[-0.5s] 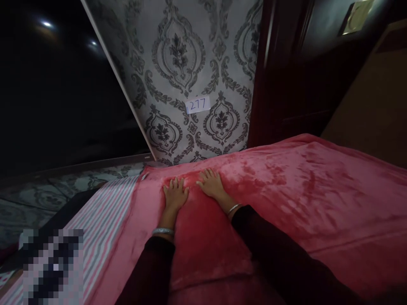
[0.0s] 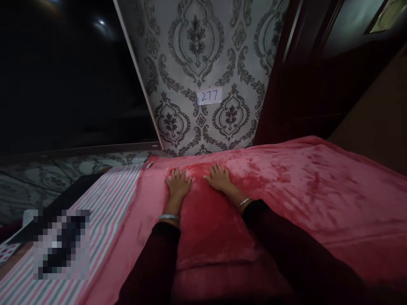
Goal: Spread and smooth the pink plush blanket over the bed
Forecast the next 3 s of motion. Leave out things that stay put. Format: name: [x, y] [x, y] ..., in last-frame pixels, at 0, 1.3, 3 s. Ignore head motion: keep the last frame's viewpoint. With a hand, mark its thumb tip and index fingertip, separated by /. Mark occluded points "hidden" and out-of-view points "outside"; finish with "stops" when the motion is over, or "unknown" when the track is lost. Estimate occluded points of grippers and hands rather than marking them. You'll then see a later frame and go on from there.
pink plush blanket: [251, 197] [236, 190] [258, 186]
left hand: [191, 178]/[184, 170] [193, 202]/[189, 189] [240, 163]/[247, 164]
right hand: [205, 176]/[210, 167] [275, 215]/[269, 199] [377, 149]/[369, 153]

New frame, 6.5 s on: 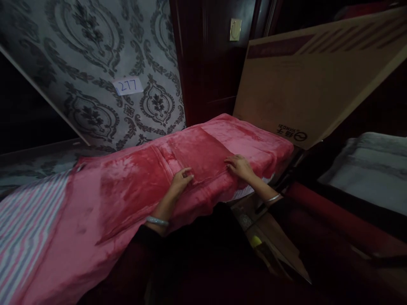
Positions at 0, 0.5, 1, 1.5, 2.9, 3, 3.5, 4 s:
left hand: [194, 177]/[194, 170] [192, 174]/[195, 167] [187, 161]/[189, 160] [186, 160]/[187, 158] [187, 172]/[189, 172] [189, 176]/[190, 174] [188, 173]/[191, 173] [189, 182]/[193, 182]
right hand: [228, 165]/[222, 162] [218, 168]/[213, 164] [218, 161]/[217, 161] [222, 160]/[219, 158] [216, 169]/[211, 167] [214, 170]/[209, 169] [215, 167]/[210, 169] [206, 158]/[203, 154]

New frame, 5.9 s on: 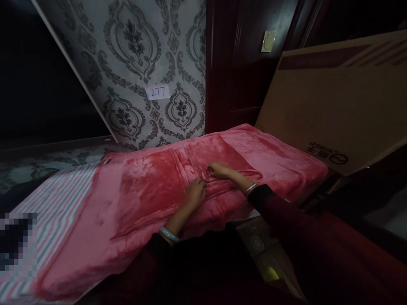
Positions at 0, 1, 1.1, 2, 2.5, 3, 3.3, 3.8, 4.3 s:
left hand: [203, 188]/[207, 190] [200, 187]/[204, 187] [199, 187]/[204, 186] [198, 186]/[202, 181] [199, 190]/[204, 189] [199, 193]/[204, 192] [200, 195]/[205, 193] [187, 153]/[184, 152] [189, 150]/[187, 148]
right hand: [210, 174]/[208, 174] [211, 185]/[212, 182] [222, 181]/[220, 176] [241, 185]/[236, 181] [244, 180]/[239, 172] [247, 181]/[240, 172] [211, 195]/[203, 180] [206, 197]/[199, 185] [211, 193]/[199, 187]

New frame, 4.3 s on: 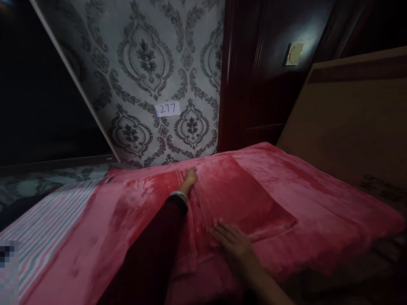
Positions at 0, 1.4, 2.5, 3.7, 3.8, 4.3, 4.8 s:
pink plush blanket: [200, 208] [193, 203] [190, 204] [198, 209] [196, 209] [192, 211] [192, 212]
left hand: [199, 171]/[197, 168] [226, 229]/[225, 209] [232, 211]/[229, 205] [212, 185]/[203, 174] [212, 185]/[203, 175] [189, 256]/[180, 228] [191, 258]/[191, 233]
right hand: [224, 240]/[209, 230] [240, 220]/[234, 210] [232, 169]/[230, 165] [208, 223]/[205, 203] [207, 232]/[203, 211] [209, 228]/[205, 212] [214, 226]/[208, 214]

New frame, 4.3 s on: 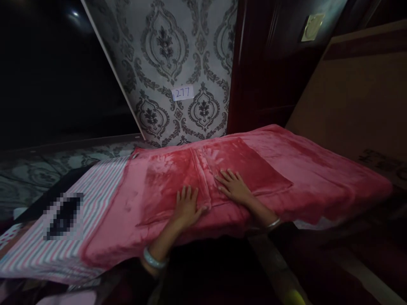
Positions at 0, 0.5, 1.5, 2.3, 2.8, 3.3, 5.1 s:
left hand: [203, 203]/[196, 187] [205, 203]/[204, 190] [201, 194]/[206, 193] [203, 191]/[208, 190] [201, 190]/[205, 189] [200, 197]/[205, 196] [199, 208]/[205, 201]
right hand: [218, 187]/[214, 177] [222, 185]/[217, 178] [213, 208]/[208, 196] [207, 197]/[208, 198] [207, 196]/[206, 197] [215, 195]/[206, 194] [194, 150]/[194, 144]

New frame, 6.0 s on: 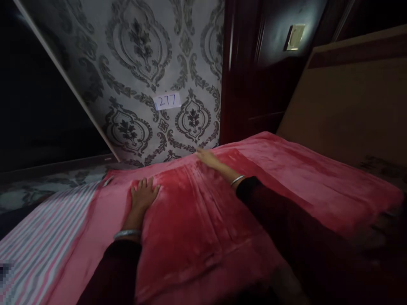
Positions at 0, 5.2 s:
pink plush blanket: [207, 205] [217, 241]
left hand: [158, 186]/[152, 179] [133, 252]/[136, 242]

